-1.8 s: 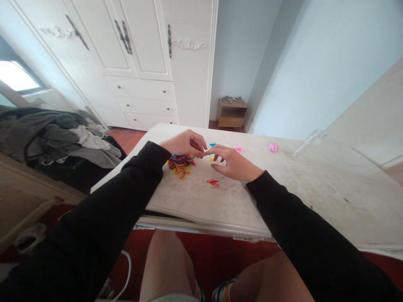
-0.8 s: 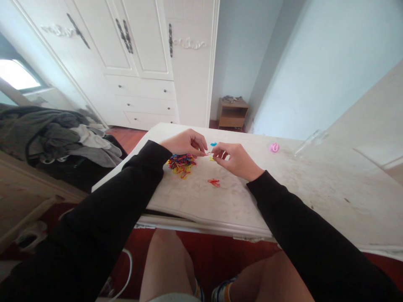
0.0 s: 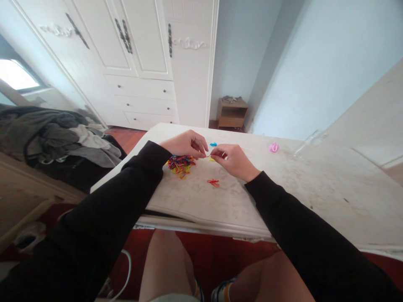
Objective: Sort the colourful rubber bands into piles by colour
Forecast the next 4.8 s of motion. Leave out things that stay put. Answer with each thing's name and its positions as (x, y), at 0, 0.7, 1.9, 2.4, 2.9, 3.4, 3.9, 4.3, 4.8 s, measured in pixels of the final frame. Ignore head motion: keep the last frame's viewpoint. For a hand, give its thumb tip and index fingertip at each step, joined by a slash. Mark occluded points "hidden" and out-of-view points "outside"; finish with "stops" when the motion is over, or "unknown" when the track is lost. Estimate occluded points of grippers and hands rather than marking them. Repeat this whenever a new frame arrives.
red rubber band: (208, 156) (210, 153) (215, 157) (214, 179) hidden hidden hidden hidden hidden
left hand: (205, 160)/(207, 154) (206, 160)/(205, 156) (203, 148)/(201, 148) (201, 150)/(202, 150) (192, 151)/(201, 152) (192, 152)/(199, 152) (193, 149)/(200, 150) (194, 154)/(200, 153) (194, 153)/(202, 152)
right hand: (212, 157)/(211, 160) (213, 153)/(213, 157) (218, 155)/(219, 158) (216, 178)/(215, 180) (215, 165)/(210, 165) (215, 165)/(211, 166) (215, 166)/(211, 168) (215, 166)/(212, 169) (217, 164)/(212, 166)

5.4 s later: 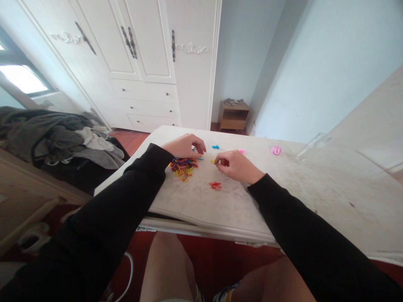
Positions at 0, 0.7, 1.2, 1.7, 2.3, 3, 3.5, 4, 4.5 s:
red rubber band: hidden hidden (204, 154) (205, 149) (205, 152) (210, 169) (215, 183) hidden hidden
blue rubber band: (201, 159) (203, 152) (205, 151) (206, 146) (207, 147) (207, 147) (208, 150) (209, 153) (214, 150)
left hand: (199, 156)/(204, 155) (200, 154)/(206, 151) (208, 155)/(208, 151) (207, 150)/(205, 145) (209, 152)/(205, 146) (209, 153)/(206, 146) (209, 157)/(207, 149) (208, 159)/(208, 151) (209, 155)/(207, 147)
right hand: (220, 166)/(215, 168) (220, 166)/(215, 168) (218, 165)/(214, 167) (213, 170)/(202, 162) (211, 170)/(199, 159) (216, 173)/(216, 171) (218, 183)/(216, 185) (214, 168)/(208, 162) (219, 155)/(215, 154)

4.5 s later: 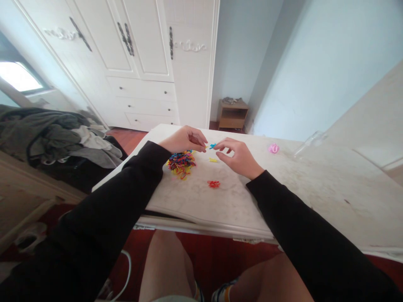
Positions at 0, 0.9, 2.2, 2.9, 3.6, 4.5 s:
yellow rubber band: (206, 149) (207, 146) (214, 155) (211, 159) (212, 161) hidden
left hand: (207, 153)/(205, 146) (207, 153)/(205, 147) (208, 149)/(206, 147) (196, 147)/(200, 146) (191, 148)/(196, 146) (193, 146)/(197, 144)
right hand: (217, 153)/(213, 152) (219, 148)/(216, 147) (217, 155)/(215, 157) (216, 162)/(211, 160) (216, 158)/(211, 158) (216, 158)/(212, 159)

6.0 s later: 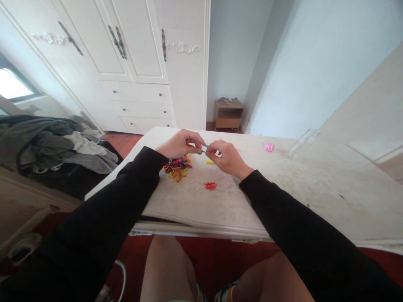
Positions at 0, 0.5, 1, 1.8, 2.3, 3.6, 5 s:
black rubber band: (205, 152) (208, 152) (205, 150) (206, 148) (206, 148) (235, 155) hidden
right hand: (207, 154)/(208, 158) (212, 151)/(212, 156) (211, 150)/(211, 154) (209, 151)/(210, 154) (209, 150)/(210, 154) (241, 154)/(242, 158) (229, 147)/(231, 151)

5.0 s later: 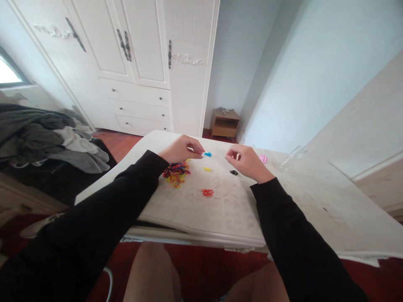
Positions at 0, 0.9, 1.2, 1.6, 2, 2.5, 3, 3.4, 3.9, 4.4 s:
left hand: (204, 158)/(202, 155) (192, 152)/(193, 152) (189, 159)/(191, 160) (187, 158)/(189, 160) (191, 153)/(190, 153) (197, 156)/(195, 153) (190, 161)/(195, 160) (189, 161)/(195, 161) (188, 162)/(193, 160) (197, 158)/(201, 151)
right hand: (228, 157)/(229, 161) (212, 163)/(208, 158) (211, 163)/(208, 157) (213, 162)/(210, 157) (213, 161)/(211, 158) (212, 161)/(209, 159) (211, 162)/(209, 160) (211, 162)/(209, 161) (211, 163)/(209, 161) (206, 162)/(206, 163)

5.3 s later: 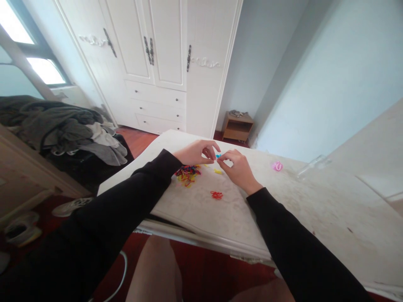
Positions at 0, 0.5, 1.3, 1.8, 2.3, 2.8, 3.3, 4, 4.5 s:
pink rubber band: (215, 160) (219, 157) (249, 158) (248, 163) hidden hidden hidden hidden hidden
yellow rubber band: hidden hidden hidden (204, 164) (214, 162) (216, 163) (217, 161) (224, 164) (219, 170)
left hand: (214, 163)/(220, 154) (216, 159)/(216, 149) (203, 163)/(205, 164) (198, 161)/(202, 164) (209, 159)/(211, 163) (212, 162)/(213, 163) (211, 160)/(211, 162) (202, 160)/(203, 162) (198, 166)/(198, 167)
right hand: (218, 160)/(218, 164) (225, 156)/(225, 161) (248, 157)/(248, 159) (250, 164)/(250, 165) (218, 165)/(220, 167) (219, 164)/(219, 168) (223, 162)/(224, 165) (226, 162)/(227, 166) (224, 170)/(222, 173)

